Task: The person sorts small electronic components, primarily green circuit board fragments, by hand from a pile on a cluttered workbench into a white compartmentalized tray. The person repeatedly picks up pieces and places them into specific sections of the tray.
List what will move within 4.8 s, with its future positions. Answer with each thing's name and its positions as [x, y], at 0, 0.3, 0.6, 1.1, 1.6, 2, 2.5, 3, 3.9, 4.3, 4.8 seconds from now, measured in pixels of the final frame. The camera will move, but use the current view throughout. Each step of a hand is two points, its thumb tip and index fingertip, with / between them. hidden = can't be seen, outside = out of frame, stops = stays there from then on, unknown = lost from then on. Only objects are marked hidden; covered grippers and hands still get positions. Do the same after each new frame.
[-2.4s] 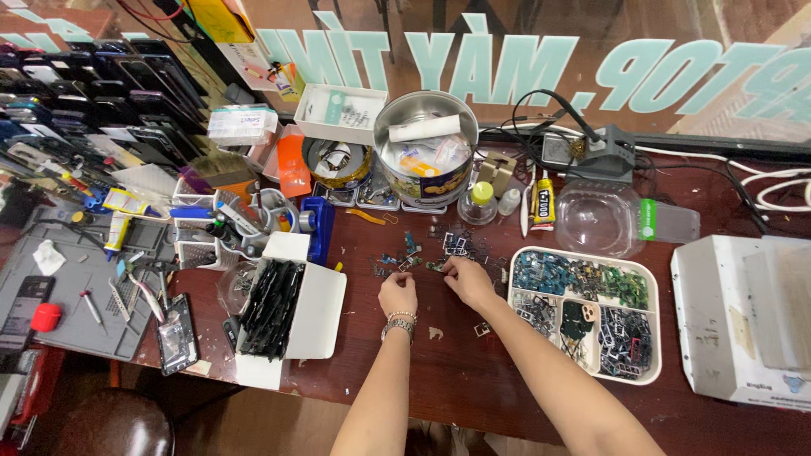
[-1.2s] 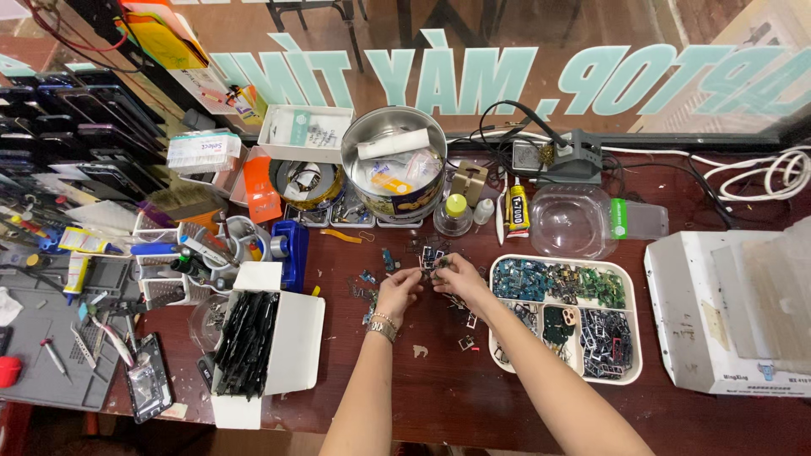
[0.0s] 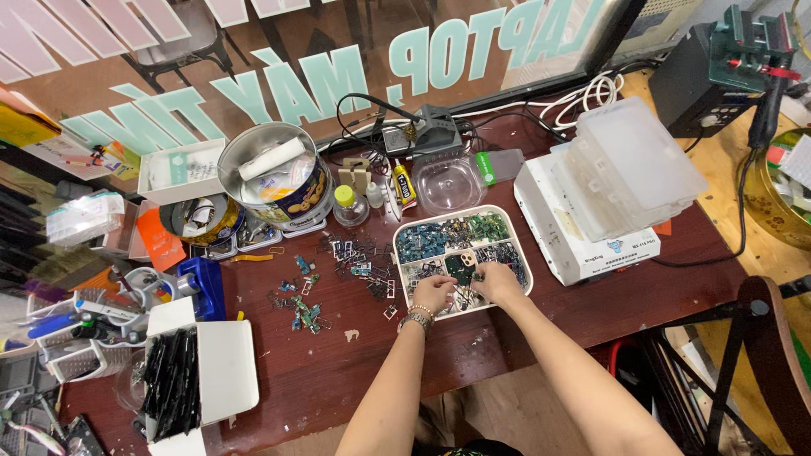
green circuit board fragment: [437, 263] [462, 264] [466, 266] [483, 238] [469, 220] hidden hidden hidden hidden hidden hidden
bunch of small dark metal parts: hidden hidden hidden hidden hidden hidden hidden [371, 276] [411, 267] [456, 284] [463, 265]
left hand: [451, 283]/[456, 282] [449, 266]/[452, 264] [457, 266]/[456, 267] [473, 253]/[477, 245] [457, 243]/[459, 237] [408, 246]/[412, 241] [338, 279]/[339, 276] [369, 283]/[370, 276] [410, 269]/[411, 267] [449, 279]/[451, 282] [457, 271]/[459, 272]
right hand: [473, 287]/[477, 277] [474, 265]/[464, 261] [470, 274]/[465, 266] [494, 238]/[492, 233] [474, 226]/[475, 223] [420, 235]/[420, 233] [372, 274]/[371, 264] [371, 254]/[377, 251] [413, 261]/[413, 264] [465, 289]/[469, 288] [479, 249]/[466, 254]

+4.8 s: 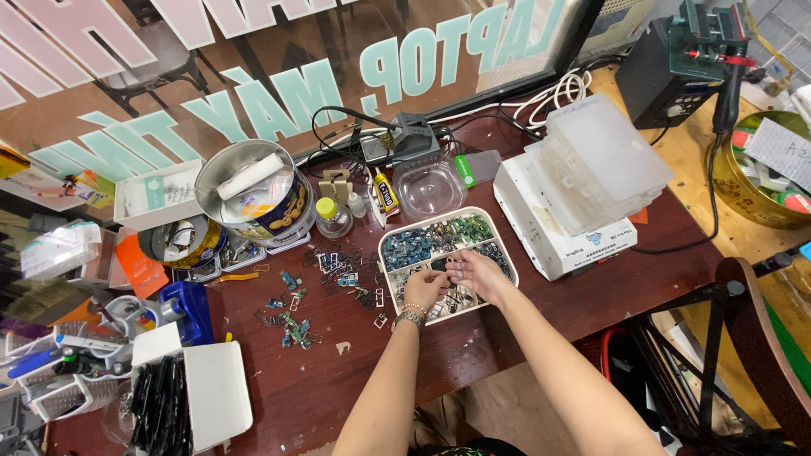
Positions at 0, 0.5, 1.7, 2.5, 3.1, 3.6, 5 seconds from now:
thin dark metal bracket: hidden hidden [362, 296] [354, 290] [367, 284] [411, 276] hidden
left hand: [444, 275]/[447, 276] [467, 274]/[465, 278] [362, 303]/[359, 297] [349, 297]/[347, 292] [361, 285]/[362, 287] [407, 280]/[410, 281] [330, 295]/[330, 296]
right hand: [464, 251]/[452, 257] [467, 267]/[462, 262] [373, 292]/[368, 284] [355, 279]/[362, 274] [372, 283]/[377, 275] [414, 279]/[413, 277] [367, 289]/[366, 285]

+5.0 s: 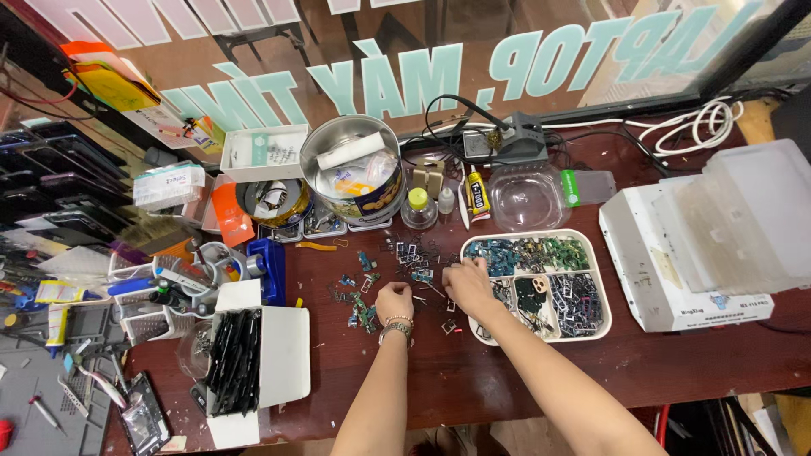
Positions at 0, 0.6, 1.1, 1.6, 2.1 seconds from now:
bunch of small silver metal brackets: [433, 290] [423, 290] [431, 275] [482, 277] [529, 303]
left hand: [407, 286]/[405, 286] [418, 289]/[415, 286] [428, 272]/[432, 274] [475, 272]/[476, 271] [522, 301]/[524, 296]
right hand: [448, 290]/[448, 286] [436, 292]/[438, 282] [432, 280]/[438, 277] [487, 282]/[490, 284] [534, 314]/[535, 313]

